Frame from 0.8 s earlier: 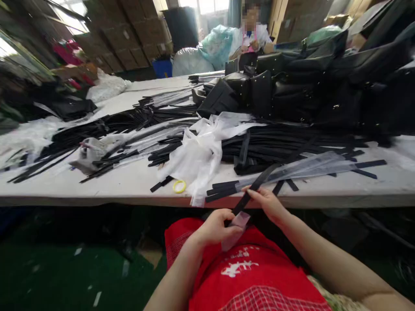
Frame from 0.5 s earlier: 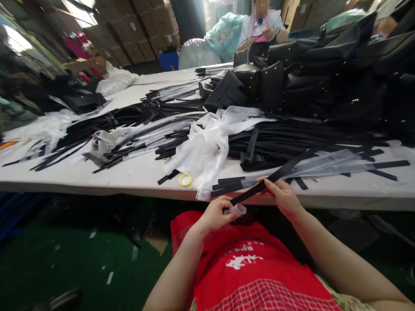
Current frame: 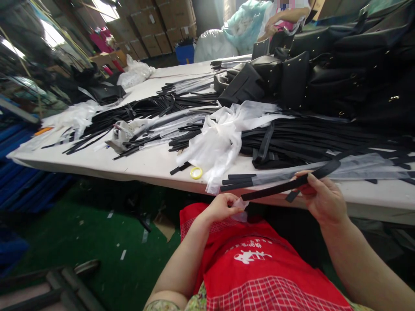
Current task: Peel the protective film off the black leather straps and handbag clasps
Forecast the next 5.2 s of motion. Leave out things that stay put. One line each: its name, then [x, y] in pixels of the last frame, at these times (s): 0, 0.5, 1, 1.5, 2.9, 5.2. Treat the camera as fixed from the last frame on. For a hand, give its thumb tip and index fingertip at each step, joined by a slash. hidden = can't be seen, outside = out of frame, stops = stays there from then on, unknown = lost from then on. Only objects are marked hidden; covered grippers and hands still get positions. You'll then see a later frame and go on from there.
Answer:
black leather strap: [302, 181] [271, 183] [284, 183] [281, 196] [274, 187] hidden
translucent plastic sleeve: [240, 209] [251, 216] [248, 218] [253, 233] [261, 202] hidden
left hand: [245, 211]/[240, 212] [261, 210]/[260, 211] [263, 196]/[262, 204] [260, 221]/[257, 232] [263, 186]/[263, 196] [201, 180]/[195, 173]
right hand: [308, 176]/[298, 175] [264, 191]/[257, 189] [283, 179]/[273, 182] [285, 188]/[277, 189] [289, 175]/[277, 174] unknown

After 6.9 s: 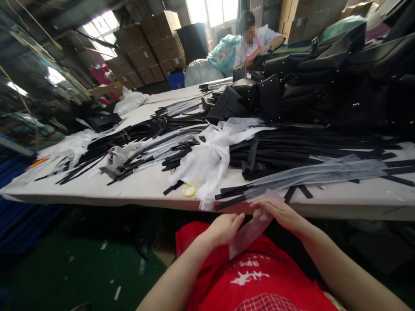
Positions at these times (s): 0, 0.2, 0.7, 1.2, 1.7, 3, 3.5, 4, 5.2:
translucent plastic sleeve: [252, 230] [252, 227] [252, 216] [243, 221] [242, 219] [286, 248] [265, 220] [251, 226] [248, 239]
black leather strap: hidden hidden hidden hidden [284, 147] [280, 198] [316, 186] [332, 186] [290, 179]
left hand: [244, 211]/[247, 217] [256, 214]/[255, 210] [256, 207]/[252, 203] [249, 212]/[244, 216] [247, 212]/[245, 215] [295, 265]/[295, 258] [270, 232]/[267, 228] [258, 232]/[250, 228] [268, 221]/[269, 230]
right hand: [260, 203]/[252, 208] [249, 215]/[244, 219] [249, 215]/[247, 223] [266, 155]/[264, 153] [278, 151]/[273, 155] [279, 208]/[264, 195] [276, 204]/[270, 210] [292, 203]/[280, 205] [289, 179]/[274, 176]

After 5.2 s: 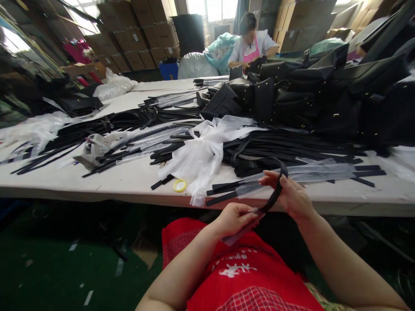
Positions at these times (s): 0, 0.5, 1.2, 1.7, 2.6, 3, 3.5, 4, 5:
translucent plastic sleeve: [239, 233] [246, 226] [249, 223] [250, 216] [282, 173] [279, 173] [279, 174] hidden hidden
black leather strap: [281, 177] [288, 176] [272, 191] [260, 196] [305, 168] [289, 172] [283, 174] hidden hidden
left hand: [259, 216]/[258, 225] [262, 216]/[258, 226] [265, 208]/[264, 219] [262, 206]/[260, 216] [230, 175]/[227, 176] [233, 202]/[227, 197] [187, 193]/[179, 185] [204, 173]/[199, 162] [225, 131]/[224, 132]
right hand: [281, 177]/[267, 173] [289, 176]/[277, 170] [266, 190]/[252, 186] [268, 184]/[255, 183] [353, 165]/[346, 161] [312, 175]/[303, 166] [278, 193]/[274, 187] [290, 194]/[290, 190] [283, 191]/[283, 189]

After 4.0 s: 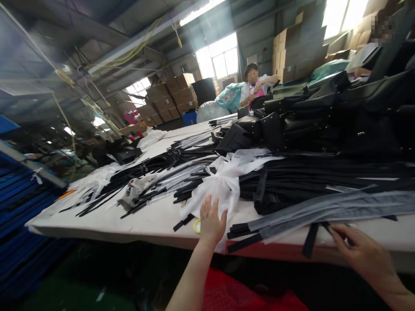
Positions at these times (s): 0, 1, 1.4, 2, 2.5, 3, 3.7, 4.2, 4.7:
translucent plastic sleeve: hidden [241, 160] [259, 165] [276, 194] [290, 238] [276, 260] [273, 269] [270, 273] [266, 272]
left hand: [223, 212]/[218, 200] [240, 165]/[239, 167] [243, 167]/[241, 170] [269, 196]/[267, 196] [262, 275]/[259, 277] [270, 261]/[268, 246] [265, 246]/[262, 247] [266, 255]/[260, 262] [268, 259]/[264, 263]
right hand: [335, 239]/[333, 231] [324, 233]/[324, 230] [324, 233]/[324, 231] [281, 247]/[275, 240] [284, 235]/[274, 225] [269, 268]/[270, 272] [268, 257]/[268, 264] [278, 191]/[275, 191] [284, 185]/[278, 186]

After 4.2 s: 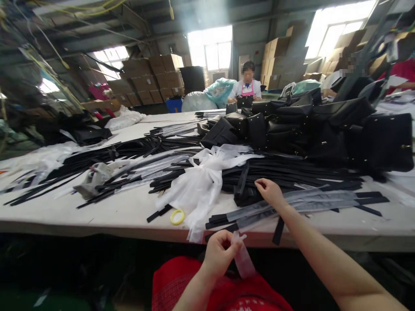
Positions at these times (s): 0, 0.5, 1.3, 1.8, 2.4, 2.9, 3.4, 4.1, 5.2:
translucent plastic sleeve: [243, 257] [238, 260] [261, 265] [248, 272] [231, 261] [237, 263] [238, 264] [241, 268] [251, 256]
black leather strap: hidden [267, 180] [301, 208] [292, 200] [292, 214] [287, 214] [280, 214] [267, 232] [267, 236]
left hand: [241, 242]/[235, 249] [242, 245]/[239, 249] [268, 261]/[262, 264] [258, 268]/[254, 269] [244, 257]/[238, 265] [245, 267]/[239, 270] [249, 267]/[246, 270] [256, 252]/[254, 258] [258, 243]/[258, 258]
right hand: [256, 185]/[254, 185] [262, 180]/[256, 181] [315, 187]/[316, 205] [276, 208]/[271, 210] [284, 213]/[276, 213] [276, 216]/[269, 216] [268, 221]/[262, 223] [263, 230]/[255, 233] [282, 211]/[271, 209]

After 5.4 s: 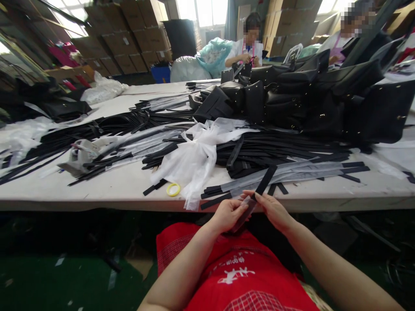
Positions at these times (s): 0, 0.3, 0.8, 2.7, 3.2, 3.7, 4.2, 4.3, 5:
translucent plastic sleeve: [244, 213] [242, 215] [255, 209] [290, 171] stops
black leather strap: [252, 204] [247, 208] [263, 200] [297, 165] [297, 165] [297, 165] hidden hidden hidden
translucent plastic sleeve: hidden hidden hidden hidden [222, 127] [247, 129] [242, 203] [241, 202] [252, 225]
left hand: [249, 205]/[249, 218] [249, 206]/[248, 218] [256, 226]/[252, 224] [209, 163]/[206, 157] [221, 137]/[218, 138] [226, 126]/[223, 129] [227, 208]/[222, 216] [222, 211]/[218, 219] [244, 212]/[242, 203]
right hand: [258, 192]/[247, 191] [259, 191]/[249, 190] [278, 179]/[268, 184] unknown

